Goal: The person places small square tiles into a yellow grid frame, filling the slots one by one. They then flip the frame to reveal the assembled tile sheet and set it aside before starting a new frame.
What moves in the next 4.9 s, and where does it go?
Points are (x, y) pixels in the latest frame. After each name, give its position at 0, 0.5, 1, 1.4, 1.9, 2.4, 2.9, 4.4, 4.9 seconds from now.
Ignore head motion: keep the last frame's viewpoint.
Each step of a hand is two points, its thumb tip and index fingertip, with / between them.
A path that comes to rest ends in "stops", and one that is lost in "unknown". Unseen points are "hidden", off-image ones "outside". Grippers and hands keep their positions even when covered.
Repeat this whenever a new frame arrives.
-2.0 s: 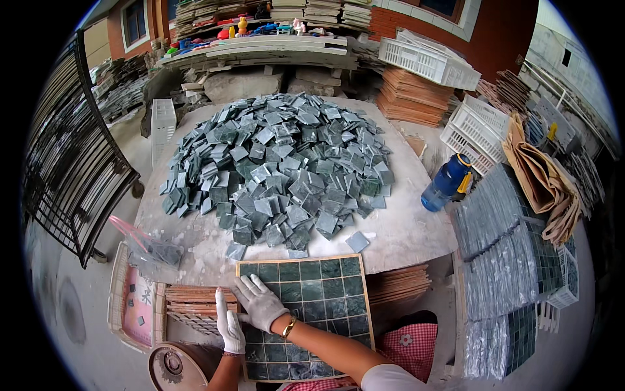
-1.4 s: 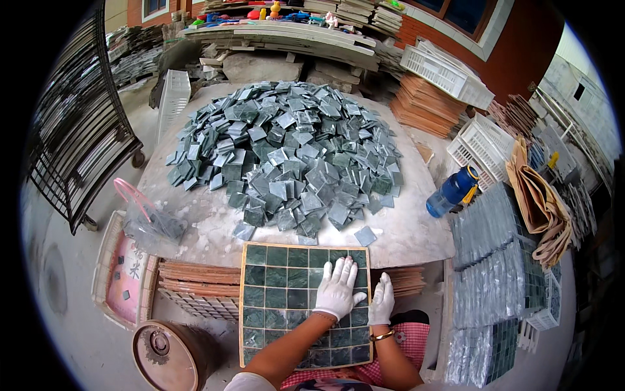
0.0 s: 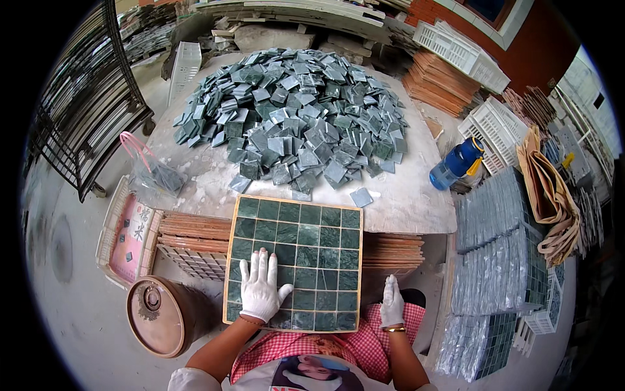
brown square board: (193, 263) (193, 263) (193, 263) (193, 263) (193, 263) (193, 263) (193, 263) (193, 263) (205, 268)
left hand: (291, 286)/(269, 256) (294, 332)/(289, 298) (252, 310)/(228, 282) (251, 310)/(228, 283) (250, 309)/(228, 281) (217, 285)/(233, 279) (303, 332)/(299, 304) (224, 251)/(211, 237) (207, 253)/(203, 263)
right hand: (384, 284)/(387, 275) (367, 281)/(348, 280) (336, 311)/(349, 291) (324, 319)/(359, 291) (329, 307)/(354, 282) (236, 345)/(221, 316) (373, 286)/(368, 278) (291, 261)/(293, 232) (296, 258)/(295, 229)

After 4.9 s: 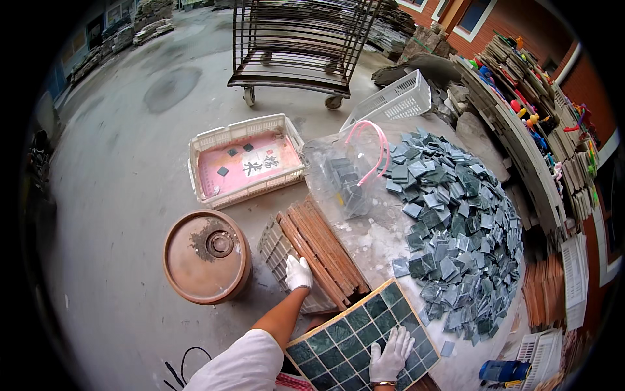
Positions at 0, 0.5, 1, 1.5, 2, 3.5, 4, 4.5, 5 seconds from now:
yellow grid frame: (363, 347) (364, 344) (374, 351) (374, 351) hidden hidden (419, 356) (367, 350) (369, 353)
brown square board: (288, 266) (267, 249) (216, 227) (380, 336) (358, 351) (362, 352) (403, 377) outside outside
left hand: (302, 259)/(289, 258) (271, 247)/(275, 245) (166, 257)/(176, 229) (260, 296)/(285, 290) (316, 301)/(301, 300) (331, 303)/(330, 303) (374, 288)/(380, 283) (329, 298)/(345, 296) (370, 298)/(385, 289)
right hand: (373, 347)/(396, 330) (368, 339)/(391, 326) (348, 350)/(367, 324) outside/(388, 373) (374, 390)/(367, 389) (385, 377)/(381, 369) outside/(446, 382) (398, 381)/(403, 377) (419, 360)/(428, 353)

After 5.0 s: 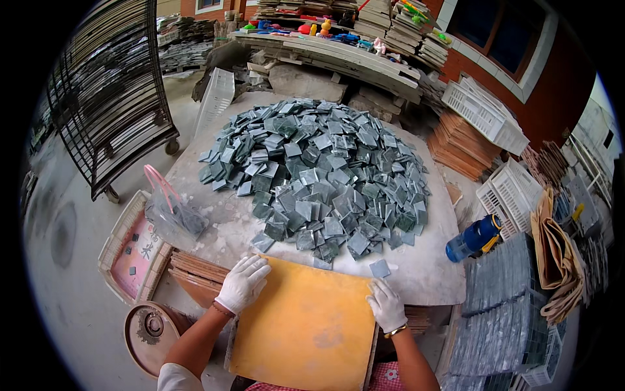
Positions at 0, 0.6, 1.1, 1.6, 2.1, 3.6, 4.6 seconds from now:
yellow grid frame: (306, 326) (309, 325) (308, 329) (308, 326) (297, 338) (333, 200) (333, 200)
brown square board: (373, 350) (375, 337) (235, 310) (235, 310) (235, 310) (309, 329) (303, 325)
left hand: (264, 283)/(267, 268) (263, 315)/(262, 292) (244, 354)/(237, 330) (248, 358)/(243, 339) (205, 352)/(215, 330) (320, 304)/(320, 275) (283, 293)/(273, 263)
right hand: (366, 297)/(370, 286) (354, 329)/(362, 313) (345, 367)/(376, 329) (347, 351)/(365, 332) (415, 376)/(396, 359) (389, 256)/(394, 251) (367, 350)/(378, 338)

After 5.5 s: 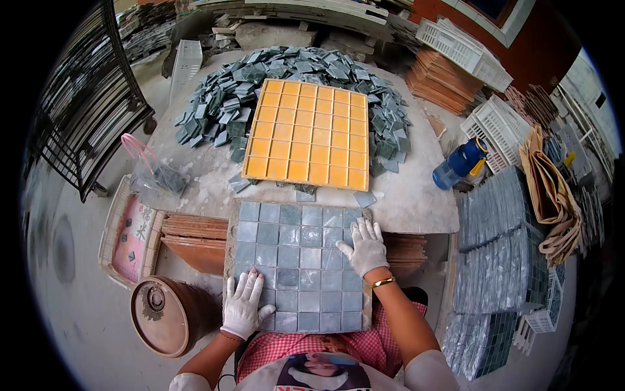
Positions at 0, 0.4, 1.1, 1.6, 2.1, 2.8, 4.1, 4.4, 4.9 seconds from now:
sheet of green-grey square tiles: (299, 268) (302, 266) (299, 265) (294, 267) (295, 267) (298, 265) (301, 266) (310, 260) (303, 258)
left hand: (273, 309)/(256, 278) (272, 317)/(258, 290) (309, 327)/(288, 289) (329, 313)/(311, 274) (353, 332)/(347, 292) (364, 296)/(356, 260) (251, 326)/(225, 301) (265, 316)/(244, 289) (294, 338)/(286, 310)
right hand: (338, 244)/(353, 225) (380, 279)/(372, 275) (364, 285)/(356, 281) (365, 285)/(354, 285) (382, 280)/(357, 278) (377, 286)/(361, 279) (360, 308)/(363, 295) (360, 304)/(363, 296) (361, 297)/(359, 294)

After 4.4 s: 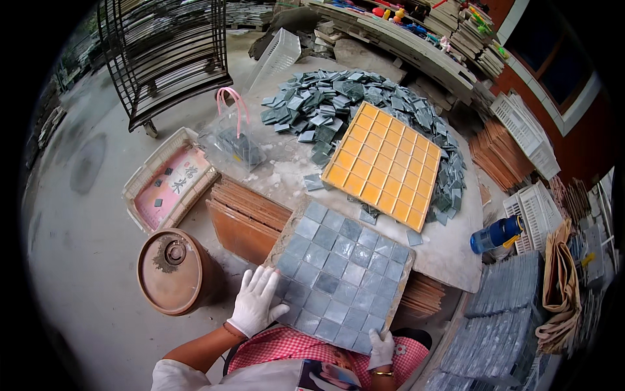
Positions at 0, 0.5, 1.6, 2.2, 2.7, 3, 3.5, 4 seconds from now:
yellow grid frame: (384, 166) (384, 166) (384, 166) (384, 166) (385, 164) (391, 161) (344, 283) (343, 265)
sheet of green-grey square tiles: (339, 277) (332, 274) (199, 281) (174, 279) (171, 266) (172, 258) stops
brown square board: (339, 277) (332, 274) (199, 281) (174, 279) (174, 265) (174, 256) stops
left hand: (289, 310)/(279, 279) (304, 340)/(308, 312) (155, 315)/(171, 314) (151, 322)/(160, 316) (133, 289)/(140, 289) (167, 239)/(172, 238) (276, 286)/(285, 274) (271, 285)/(278, 274)
right hand: (372, 330)/(375, 325) (375, 325)/(372, 322) (262, 272)/(264, 269) (226, 252)/(224, 253) (406, 220)/(388, 220) (411, 199)/(405, 195) (356, 339)/(346, 331) (372, 339)/(361, 341)

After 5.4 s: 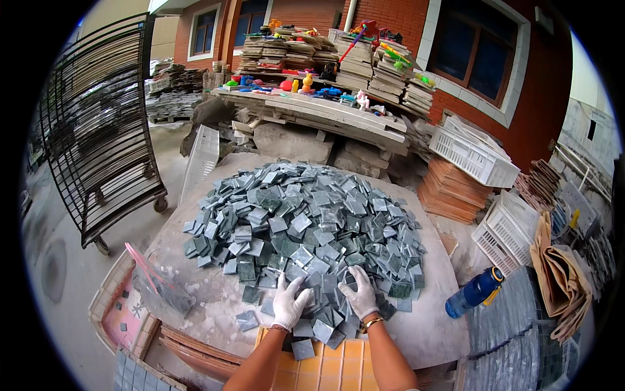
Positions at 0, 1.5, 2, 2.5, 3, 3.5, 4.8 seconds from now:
bunch of loose square tiles: (323, 301) (322, 375) outside (316, 390) (312, 382) (307, 384) (307, 384)
left hand: (309, 289)/(300, 276) (317, 372)/(318, 355) outside/(321, 371) outside/(308, 377) (303, 346)/(296, 321) outside outside
right hand: (344, 281)/(357, 266) (323, 376)/(329, 355) outside/(321, 376) outside/(316, 380) (329, 349)/(336, 327) outside/(343, 386) outside

